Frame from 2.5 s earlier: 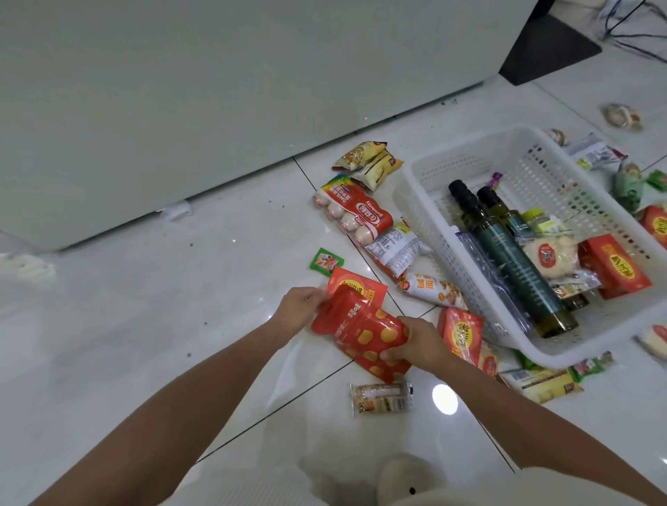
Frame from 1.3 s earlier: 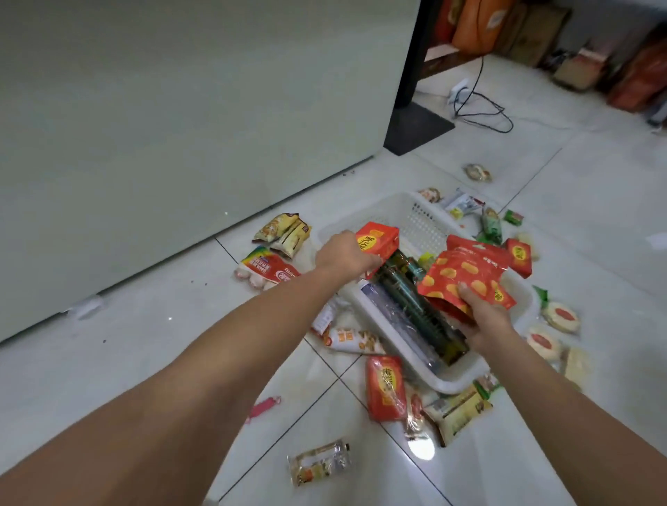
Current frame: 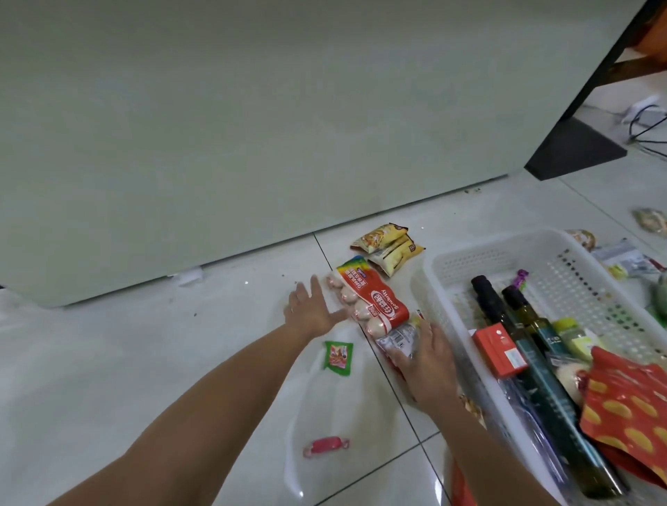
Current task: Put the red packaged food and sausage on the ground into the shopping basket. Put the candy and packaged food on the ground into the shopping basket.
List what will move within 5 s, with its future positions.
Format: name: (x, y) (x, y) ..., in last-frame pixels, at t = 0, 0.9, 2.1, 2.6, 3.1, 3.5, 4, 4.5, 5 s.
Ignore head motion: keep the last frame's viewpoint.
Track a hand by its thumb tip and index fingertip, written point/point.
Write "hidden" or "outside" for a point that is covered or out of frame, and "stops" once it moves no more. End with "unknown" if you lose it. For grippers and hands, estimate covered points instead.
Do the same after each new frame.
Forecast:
red multipack of small drink bottles: (368, 296) (375, 282) (493, 258) (492, 282) stops
white chip bag with red edges: (401, 338) (419, 359) (627, 318) (599, 341) stops
small pink sausage: (326, 445) (326, 445) (326, 445) (326, 445) (326, 445) (326, 445) (326, 445) (332, 431) (486, 276)
clear-wrapped snack bar: outside outside outside outside outside outside outside (362, 466) (550, 330)
left hand: (350, 307)/(310, 278) (392, 289)/(367, 304) (476, 266)/(461, 246) (478, 266)/(457, 262) (361, 307)/(356, 263) (331, 440)/(350, 364) (324, 466)/(338, 399) (302, 422)/(314, 413) (463, 278)/(458, 273)
right hand: (390, 344)/(424, 318) (401, 372)/(422, 356) (595, 318)/(607, 318) (583, 345)/(659, 367) (538, 309)/(572, 293) (389, 425)/(410, 383) outside (369, 492)/(386, 474) (556, 356)/(590, 356)

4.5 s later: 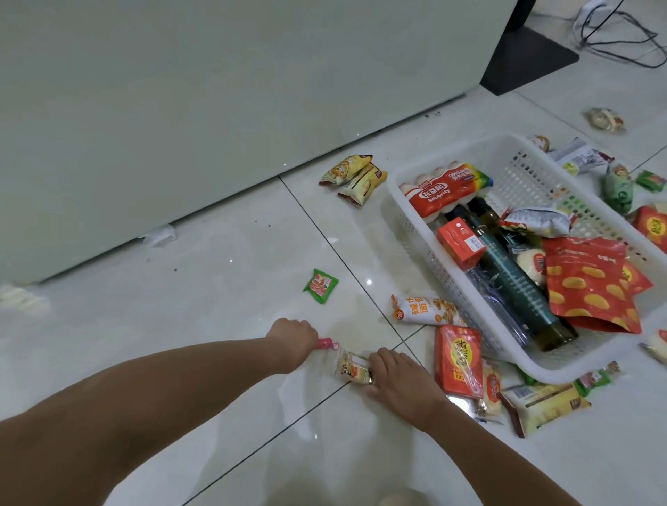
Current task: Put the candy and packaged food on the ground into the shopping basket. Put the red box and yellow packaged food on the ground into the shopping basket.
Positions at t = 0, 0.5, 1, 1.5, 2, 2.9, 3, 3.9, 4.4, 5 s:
small pink sausage: (323, 343) (439, 169) hidden hidden hidden hidden hidden hidden hidden hidden
clear-wrapped snack bar: (354, 367) (502, 214) (516, 245) (516, 245) (516, 245) hidden hidden hidden hidden hidden
small green candy packet: (321, 285) (321, 285) (321, 285) (321, 285) (328, 292) (401, 187) (436, 188) (527, 223) stops
white and orange snack packet: (425, 310) (425, 310) (425, 310) (425, 310) (411, 309) (490, 206) (533, 200) (580, 269) stops
red box with yellow label: (459, 361) (459, 361) (459, 361) (459, 361) (459, 361) (459, 361) (459, 361) (459, 361) (459, 361) (472, 369)
yellow snack packet with brown edges: (544, 406) (544, 406) (544, 406) (544, 406) (544, 406) (544, 406) (544, 406) (544, 406) (546, 399) (529, 384)
left hand: (294, 340)/(305, 333) (419, 176)/(414, 174) (453, 193)/(455, 161) (323, 281)/(329, 238) (302, 293)/(324, 278) (385, 199)/(394, 176) (428, 197)/(439, 169) (398, 254)/(366, 245) (477, 363)/(435, 345) (461, 331)/(435, 352)
right hand: (362, 382)/(375, 368) (507, 231)/(537, 227) (516, 244)/(549, 209) (366, 299)/(386, 267) (407, 323)/(400, 286) (458, 224)/(493, 181) (503, 223)/(544, 184) (662, 353)/outside (529, 383)/(552, 413) (514, 370)/(535, 387)

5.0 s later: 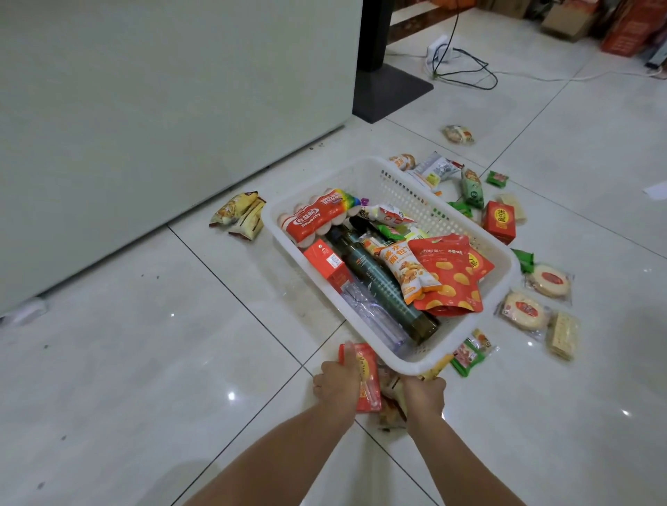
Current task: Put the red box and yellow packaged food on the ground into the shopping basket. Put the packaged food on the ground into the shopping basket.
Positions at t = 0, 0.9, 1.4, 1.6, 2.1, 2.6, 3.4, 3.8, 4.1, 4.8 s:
red box with yellow label: (362, 377) (377, 276) (380, 303) (376, 308) stops
yellow snack packet with brown edges: (417, 378) (549, 234) (421, 239) (419, 231) stops
clear cracker packet with red label: (390, 411) (390, 411) (390, 411) (390, 411) (390, 411) (379, 397) (368, 279) (365, 235) stops
small green candy packet: hidden (437, 373) (437, 373) (437, 373) (437, 373) (446, 372) (394, 304) (371, 273) stops
small brown snack packet: (480, 341) (480, 341) (480, 341) (480, 341) (480, 341) (480, 341) (480, 341) (485, 337) (489, 334) (497, 327)
left hand: (348, 342)/(335, 368) (395, 278)/(379, 267) (388, 296)/(373, 294) (374, 278)/(356, 264) (388, 394)/(356, 390) (370, 406)/(363, 385) (419, 266)/(423, 220) (491, 338)/(538, 298) (474, 364)/(498, 328) (464, 371)/(469, 354)
right hand: (400, 368)/(424, 379) (529, 235)/(553, 247) (419, 239)/(445, 215) (446, 243)/(476, 223) (441, 367)/(469, 375) (443, 363)/(456, 361) (505, 272)/(524, 274) (545, 348)/(570, 333) (531, 339)/(541, 321) (486, 346)/(495, 347)

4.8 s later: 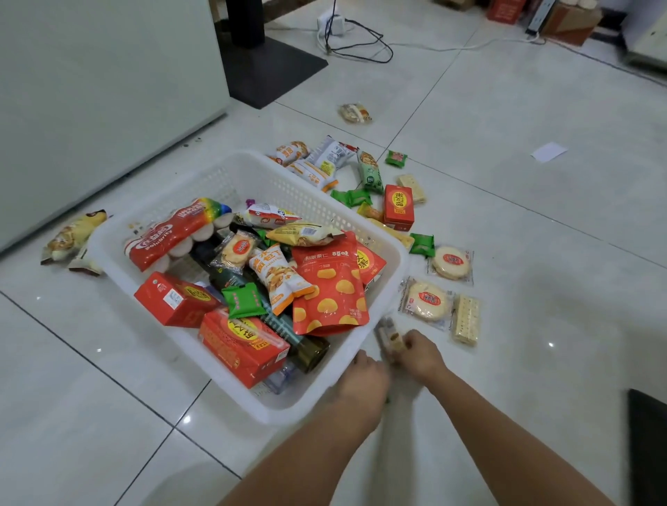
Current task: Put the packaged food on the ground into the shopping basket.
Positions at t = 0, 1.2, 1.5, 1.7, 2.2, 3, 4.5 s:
small brown snack packet: (390, 335) hidden hidden hidden hidden hidden (390, 279)
left hand: (365, 389)/(371, 365) outside unknown
right hand: (392, 349)/(400, 348) outside/(255, 45) unknown

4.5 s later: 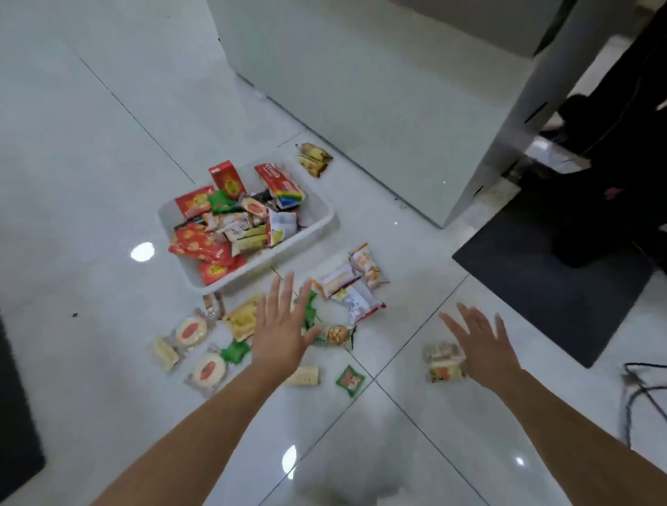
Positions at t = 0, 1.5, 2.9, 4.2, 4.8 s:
small green candy packet: (350, 380) (268, 244) (265, 221) hidden hidden
clear-wrapped pastry: (444, 362) (316, 225) (297, 219) stops
white and orange snack packet: (335, 279) (335, 279) (341, 281) (193, 234) (193, 234)
white chip bag with red edges: (360, 300) (360, 300) (362, 303) (273, 215) (273, 215)
left hand: (325, 325)/(310, 286) (275, 254)/(273, 255) (327, 297)/(326, 278) (226, 267)/(210, 252) (272, 358)/(284, 329)
right hand: (465, 383)/(447, 319) (311, 238)/(316, 240) (358, 300)/(361, 304) (270, 250)/(265, 230) (311, 344)/(321, 320)

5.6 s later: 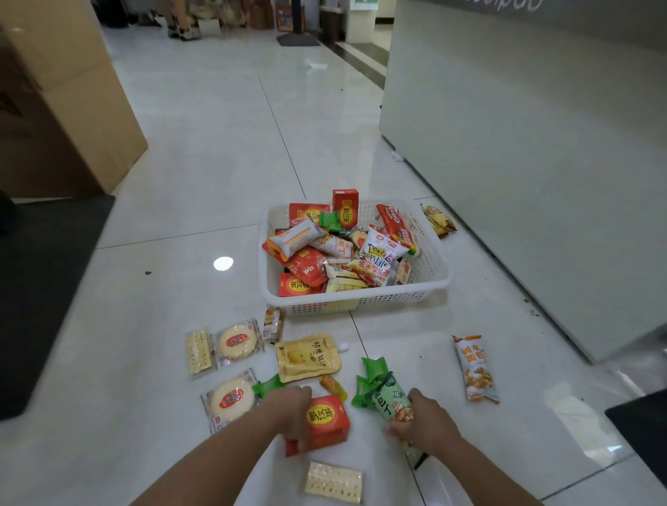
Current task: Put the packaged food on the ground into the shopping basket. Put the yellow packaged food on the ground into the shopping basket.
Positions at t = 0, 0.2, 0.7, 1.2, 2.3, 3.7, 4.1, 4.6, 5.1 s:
red box with yellow label: (319, 423) (330, 380) (308, 246) (318, 258) (318, 258) (318, 258) (318, 258) hidden hidden
light green snack packet: (396, 409) (403, 371) (368, 267) (352, 258) stops
left hand: (305, 443)/(307, 398) (324, 390)/(316, 363) (313, 245)/(293, 238) (306, 284)/(280, 249) unknown
right hand: (379, 424)/(404, 408) (384, 380)/(409, 374) (353, 277)/(373, 268) (355, 290)/(386, 265) unknown

